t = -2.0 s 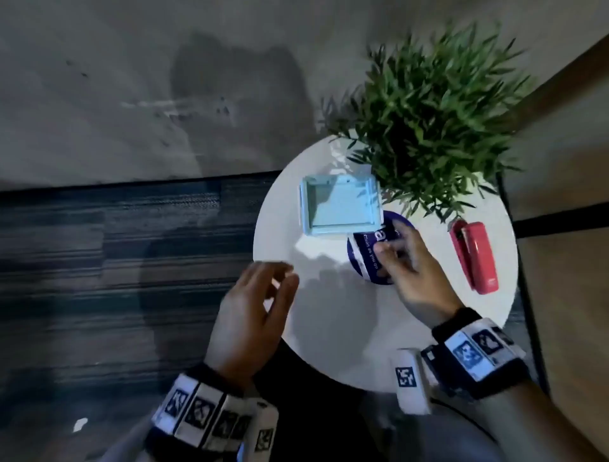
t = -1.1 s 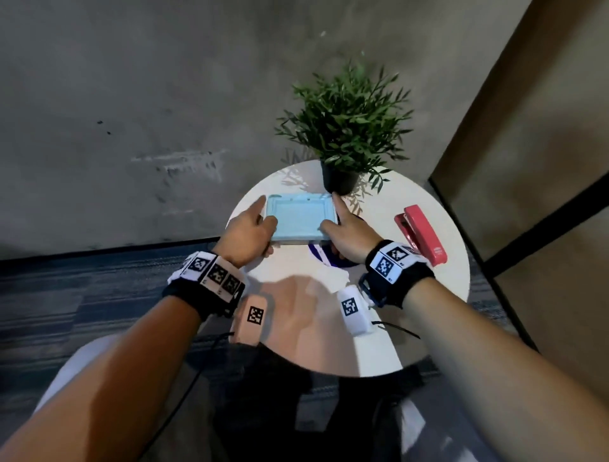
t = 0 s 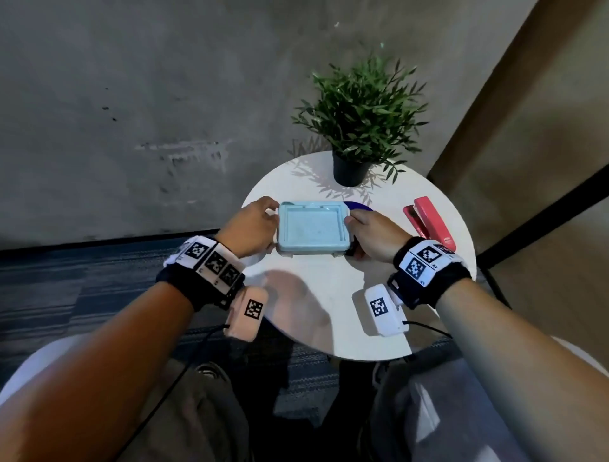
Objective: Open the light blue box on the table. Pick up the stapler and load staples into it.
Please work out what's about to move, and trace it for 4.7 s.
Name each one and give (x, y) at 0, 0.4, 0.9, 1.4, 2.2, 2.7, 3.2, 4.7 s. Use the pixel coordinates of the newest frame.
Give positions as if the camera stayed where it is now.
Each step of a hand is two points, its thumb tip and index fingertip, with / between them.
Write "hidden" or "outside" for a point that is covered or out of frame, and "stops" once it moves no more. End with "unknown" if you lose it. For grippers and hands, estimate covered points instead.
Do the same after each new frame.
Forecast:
light blue box lid: (313, 226) (316, 225) (316, 226) (316, 226) (315, 224) (317, 217) (303, 168) (319, 187)
clear plastic box of staples: (313, 251) (314, 252) (315, 253) (320, 252) (315, 251) (317, 247) (314, 230) (301, 221)
red stapler: (431, 224) (431, 224) (431, 224) (431, 224) (431, 224) (431, 224) (431, 224) (420, 210)
left hand: (275, 216)/(282, 213) (283, 209)/(284, 213) (267, 222)/(281, 215) (307, 250)/(290, 198) (297, 253)/(290, 191) (298, 248)/(294, 193) (298, 200)/(291, 182) (359, 243)/(358, 245)
right hand: (346, 216)/(347, 235) (346, 216)/(348, 234) (349, 214)/(346, 228) (356, 222)/(355, 237) (334, 254)/(340, 190) (338, 244)/(341, 186) (339, 239)/(341, 211) (407, 224)/(426, 208)

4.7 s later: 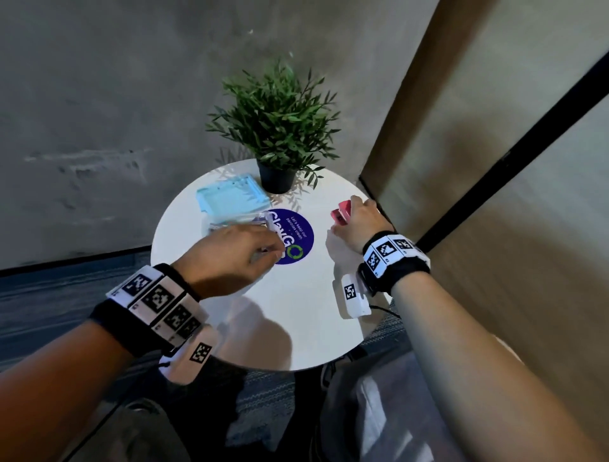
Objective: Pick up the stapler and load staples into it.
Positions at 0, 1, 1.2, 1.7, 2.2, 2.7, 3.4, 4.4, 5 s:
red stapler: (344, 213) (303, 234) (303, 232) (307, 223) (291, 189) (280, 208) (303, 193) (294, 213) (288, 217)
left hand: (280, 251)/(282, 253) (286, 212)/(291, 218) (283, 206)/(294, 213) (283, 196)/(297, 199) (224, 166)/(243, 171) (243, 175)/(265, 172) (220, 213)/(225, 218) (232, 176)/(247, 175) (244, 190)/(249, 179)
right hand: (332, 227)/(349, 211) (291, 227)/(298, 219) (289, 224)/(294, 211) (292, 213)/(300, 201) (344, 201)/(355, 193) (280, 245)/(287, 235) (311, 219)/(324, 216) (306, 238)/(318, 233) (300, 244)/(312, 235)

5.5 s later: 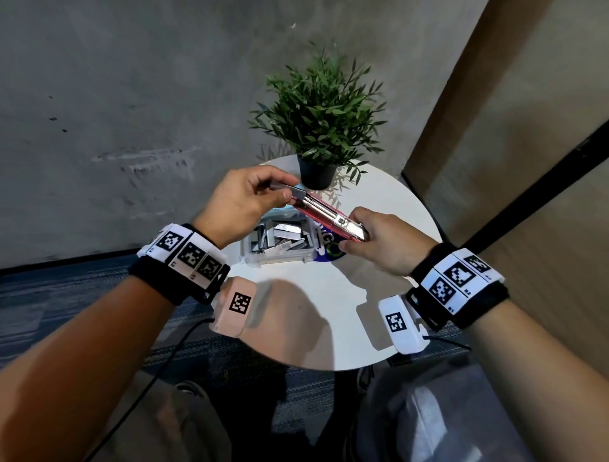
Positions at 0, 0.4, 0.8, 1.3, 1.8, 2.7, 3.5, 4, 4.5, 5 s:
silver strip of staples: (285, 187) (287, 186) (290, 192) (293, 191) (291, 197) (292, 197) (294, 201) (294, 202) stops
left hand: (289, 194)/(297, 183) (290, 191)/(292, 181) (288, 191)/(293, 186) (290, 188)/(298, 183) (290, 193)/(296, 189) (289, 192)/(295, 189) (293, 195)/(297, 192) (293, 197)/(298, 194) (293, 196)/(298, 193) (295, 202)/(298, 198)
right hand: (339, 243)/(352, 233) (337, 243)/(351, 234) (335, 246)/(345, 234) (332, 249)/(343, 236) (334, 249)/(343, 236) (333, 247)/(343, 236) (333, 248)/(342, 236) (331, 249)/(339, 237) (331, 248)/(342, 237) (330, 250)/(337, 237)

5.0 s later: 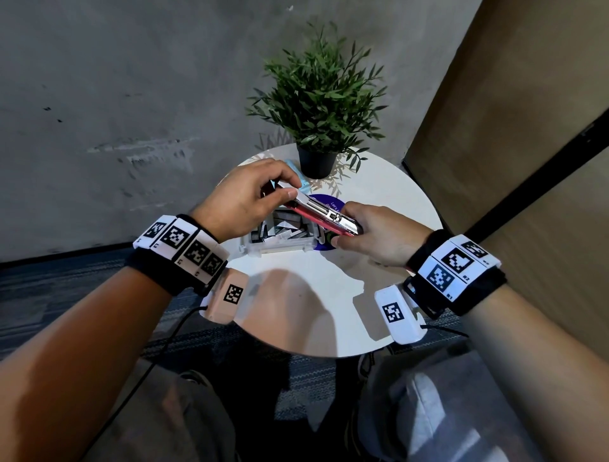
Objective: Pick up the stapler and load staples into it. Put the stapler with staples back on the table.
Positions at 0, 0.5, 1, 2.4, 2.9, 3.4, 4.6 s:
red stapler: (323, 213) (321, 214) (322, 217) (342, 201) (336, 221) (336, 203) (374, 202)
silver strip of staples: (296, 193) (303, 200) (305, 206) hidden hidden hidden hidden
left hand: (295, 190)/(298, 186) (306, 200)/(303, 180) (313, 226)/(318, 202) (316, 175)/(320, 176) (320, 178)/(327, 203) (323, 177)/(322, 197) (328, 263)/(324, 258)
right hand: (330, 238)/(337, 225) (330, 241)/(338, 228) (333, 243)/(337, 230) (328, 186)/(318, 194) (321, 187)/(313, 217) (326, 233)/(338, 209) (373, 220)/(388, 211)

